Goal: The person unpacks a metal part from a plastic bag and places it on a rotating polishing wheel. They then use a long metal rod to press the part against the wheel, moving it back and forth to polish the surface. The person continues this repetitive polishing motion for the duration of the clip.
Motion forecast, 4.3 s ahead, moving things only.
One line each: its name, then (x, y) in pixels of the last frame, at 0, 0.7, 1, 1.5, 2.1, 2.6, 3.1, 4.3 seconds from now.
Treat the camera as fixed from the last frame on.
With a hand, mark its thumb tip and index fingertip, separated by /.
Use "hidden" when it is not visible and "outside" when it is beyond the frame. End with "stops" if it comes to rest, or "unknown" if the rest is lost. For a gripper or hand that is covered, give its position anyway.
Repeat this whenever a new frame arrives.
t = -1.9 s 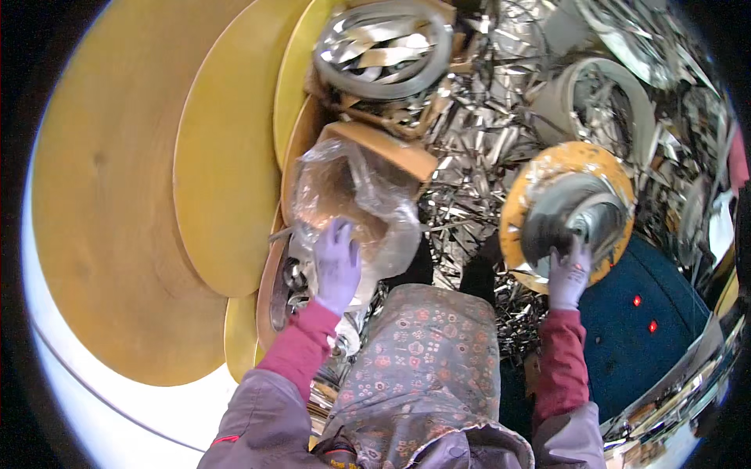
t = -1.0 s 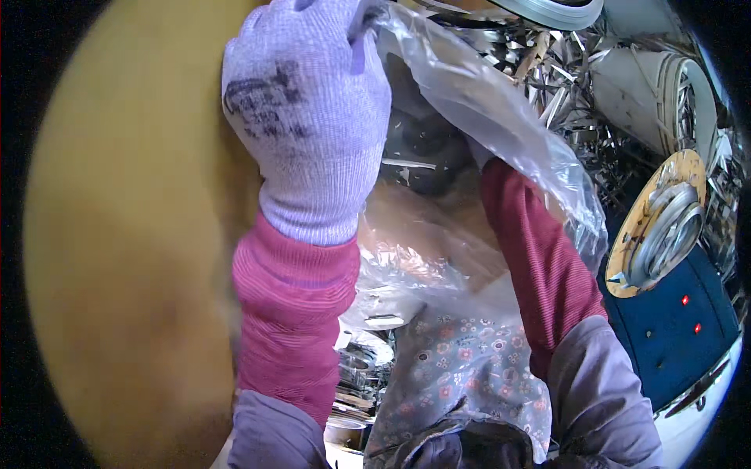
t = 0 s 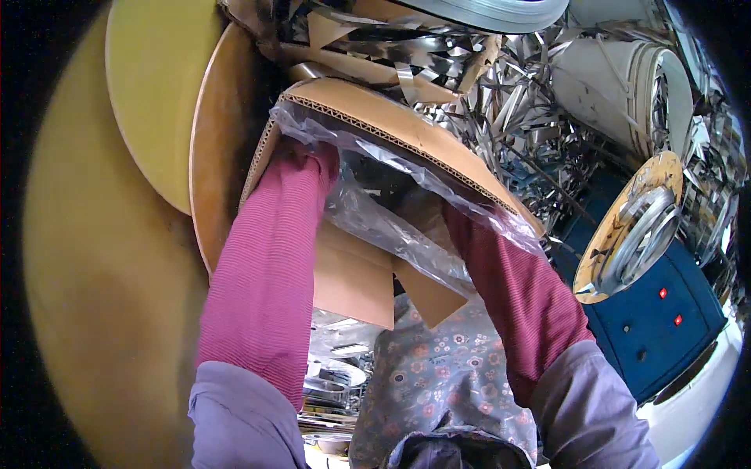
clear plastic bag: (399, 205) (391, 207) (402, 199) (372, 193) (360, 212) (590, 392) hidden hidden
stack of steel strip coils: (375, 185) (369, 211) (339, 229) (332, 218) (327, 218) (409, 441) hidden hidden
thin steel strip ring: (651, 243) (651, 243) (651, 243) (651, 243) (651, 243) (660, 242) (672, 374) (650, 370)
left hand: (329, 144)/(327, 129) (318, 158)/(318, 134) (350, 254)/(343, 205) (356, 333)/(362, 276) (324, 231)/(331, 205) outside/(434, 464) unknown
right hand: (393, 154)/(389, 142) (396, 169)/(388, 150) (381, 240)/(369, 216) (375, 226)/(378, 191) (580, 321)/(607, 296) (635, 269)/(644, 255) (671, 382)/(664, 362) (632, 397)/(625, 381)

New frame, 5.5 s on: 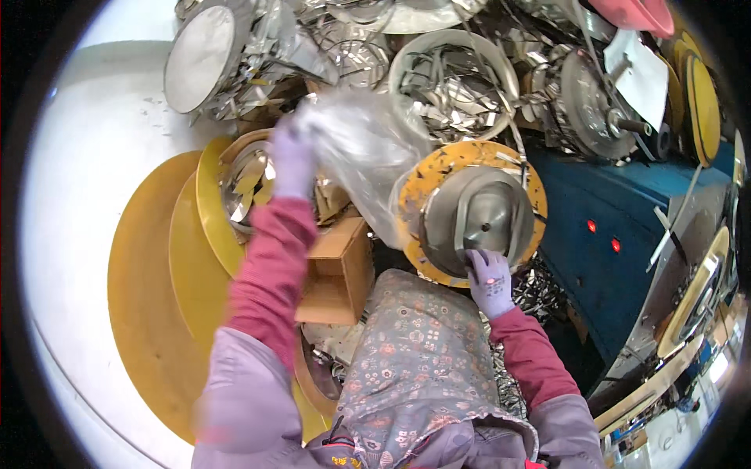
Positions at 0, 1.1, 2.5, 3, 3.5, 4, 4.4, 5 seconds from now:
clear plastic bag: (364, 147) (228, 13) (391, 151) (303, 225) hidden hidden hidden hidden
brown cardboard box with white label: (332, 272) (316, 296) (352, 256) (337, 237) (103, 142) (136, 49) (134, 67) (134, 67)
thin steel strip ring: (489, 219) (463, 238) hidden hidden (491, 226) stops
left hand: (312, 123)/(300, 119) (343, 358)/(334, 343) (409, 369)/(398, 346) (388, 342)/(377, 321) (143, 225)/(147, 198) (134, 84)/(131, 62) (286, 310)/(281, 264) (386, 385)/(365, 362)
right hand: (474, 272)/(474, 252) (435, 274)/(423, 248) (456, 215)/(441, 205) (195, 354)/(83, 254) unknown

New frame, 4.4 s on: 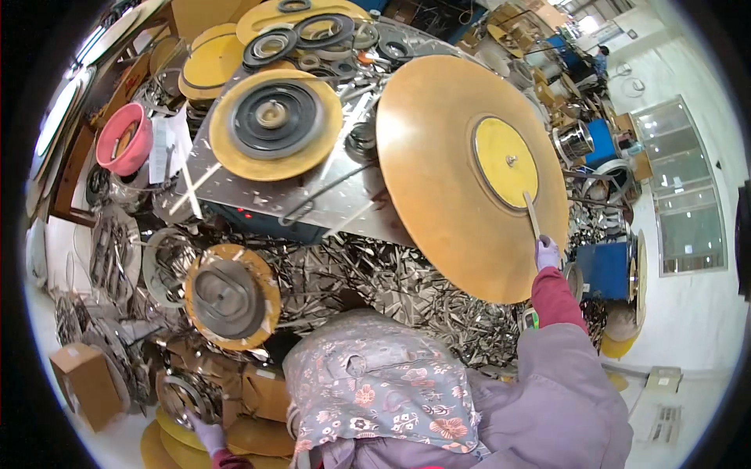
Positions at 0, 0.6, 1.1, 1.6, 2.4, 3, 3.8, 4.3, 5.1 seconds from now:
long flat knife blade: (532, 217) (484, 222) (279, 394) (263, 404) (271, 373) (299, 363) (289, 364) (276, 371) (287, 379)
left hand: (211, 425)/(187, 406) (313, 415)/(291, 417) (280, 385)/(286, 381) (273, 399)/(275, 401) (271, 378)/(272, 378) (272, 398)/(272, 394) (255, 399)/(258, 398) (264, 393)/(255, 399) (262, 404)/(255, 406)
right hand: (539, 241)/(540, 237) (496, 251)/(494, 236) (302, 387)/(289, 385) (273, 400)/(268, 396) (278, 366)/(274, 364) (317, 353)/(310, 351) (306, 358)/(307, 355) (292, 366)/(294, 363) (298, 372)/(301, 368)

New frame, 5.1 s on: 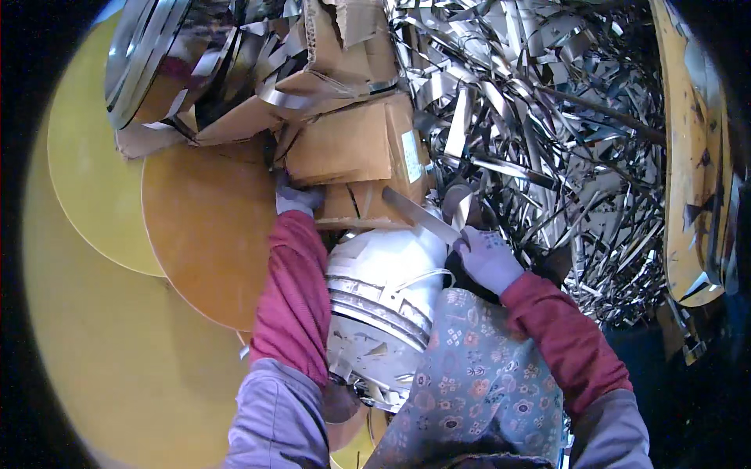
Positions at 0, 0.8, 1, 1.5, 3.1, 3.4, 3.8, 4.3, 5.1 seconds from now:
long flat knife blade: (422, 217) (446, 224) (475, 249) (566, 414) hidden hidden hidden hidden hidden
taped brown cardboard box: (356, 162) (351, 168) (355, 172) (346, 173) (300, 203) stops
clear plastic liner bag: hidden hidden hidden hidden (372, 177) (313, 216) (343, 224) (353, 209) (337, 191)
shiny metal strip: hidden hidden hidden hidden (305, 159) (250, 220) (245, 266) (249, 306) (365, 302)
left hand: (323, 175)/(307, 159) (356, 183)/(351, 178) (354, 196)/(351, 188) (409, 199)/(407, 195) (345, 176)/(325, 183) (274, 276)/(272, 273) (265, 282)/(270, 277) (267, 307)/(269, 298) (416, 394)/(420, 386)
right hand: (458, 245)/(465, 244) (477, 250)/(486, 243) (514, 288)/(521, 281) (572, 453)/(574, 425) (444, 348)/(400, 319) (336, 204)/(311, 183) (377, 189)/(379, 181) (341, 186)/(340, 184) (300, 185)/(297, 173)

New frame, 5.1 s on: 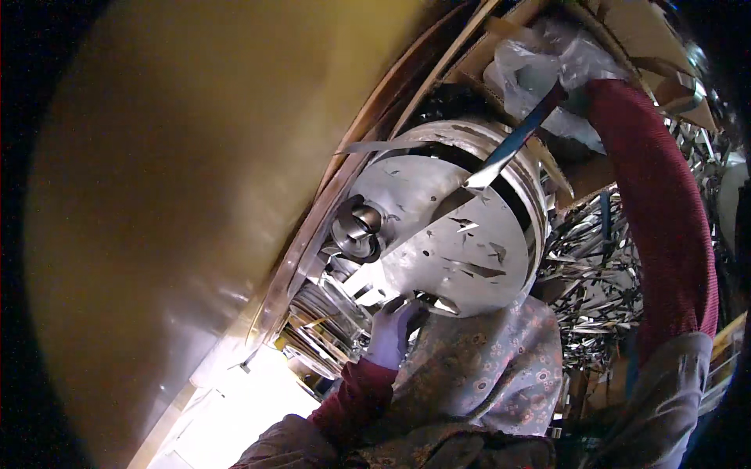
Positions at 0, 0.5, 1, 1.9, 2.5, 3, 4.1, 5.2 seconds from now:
clear plastic liner bag: (546, 84) (547, 99) (557, 102) (587, 105) stops
solid steel strip coil: hidden (574, 106) (639, 275) (543, 434) (450, 438) (396, 432) outside (433, 271)
shiny metal strip: (469, 188) (449, 202) (489, 148) stops
small curled metal strip roll: (357, 227) (357, 227) (358, 221) (342, 388) (332, 373) (305, 346) hidden hidden
left hand: (417, 307)/(422, 300) (415, 300)/(409, 290) (405, 193)/(350, 198) (365, 378)/(372, 376) (333, 361)/(346, 364) (315, 339)/(317, 336) outside (403, 284)/(413, 256)
right hand: (543, 47)/(544, 36) (580, 116)/(585, 101) (648, 357)/(684, 334) (547, 460)/(569, 458) (437, 430)/(451, 434) (391, 456)/(396, 459) outside (424, 321)/(470, 244)

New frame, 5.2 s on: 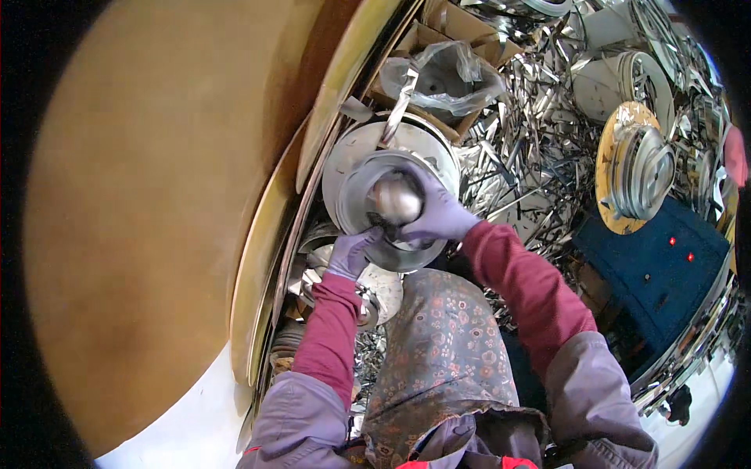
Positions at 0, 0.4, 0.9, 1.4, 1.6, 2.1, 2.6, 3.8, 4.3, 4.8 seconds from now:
solid steel strip coil: (395, 202) (535, 252) (406, 314) (481, 248) (536, 243) (603, 333) (616, 446) (612, 425) (620, 434) (617, 425)
loose oval ring of steel strip: (381, 217) (391, 204) (396, 194) (391, 192) (394, 193) (382, 186) (451, 222) hidden hidden hidden
long narrow metal strip: hidden hidden hidden hidden hidden hidden hidden (685, 379) (666, 395) (663, 388)
left hand: (377, 230)/(375, 214) (356, 203)/(371, 203) (375, 200)/(380, 203) (370, 195)/(373, 196) (366, 185)/(373, 190) (345, 189)/(340, 185) (468, 258)/(458, 232) (663, 395)/(665, 393) (648, 408)/(648, 406) (633, 407)/(634, 406)
right hand: (406, 230)/(412, 163) (550, 278)/(547, 257) (437, 352)/(407, 265) (521, 268)/(490, 231) (577, 257)/(546, 223) (600, 364)/(619, 301) (611, 444)/(633, 441) (619, 416)/(629, 413) (618, 432)/(626, 438) (620, 417)/(630, 420)

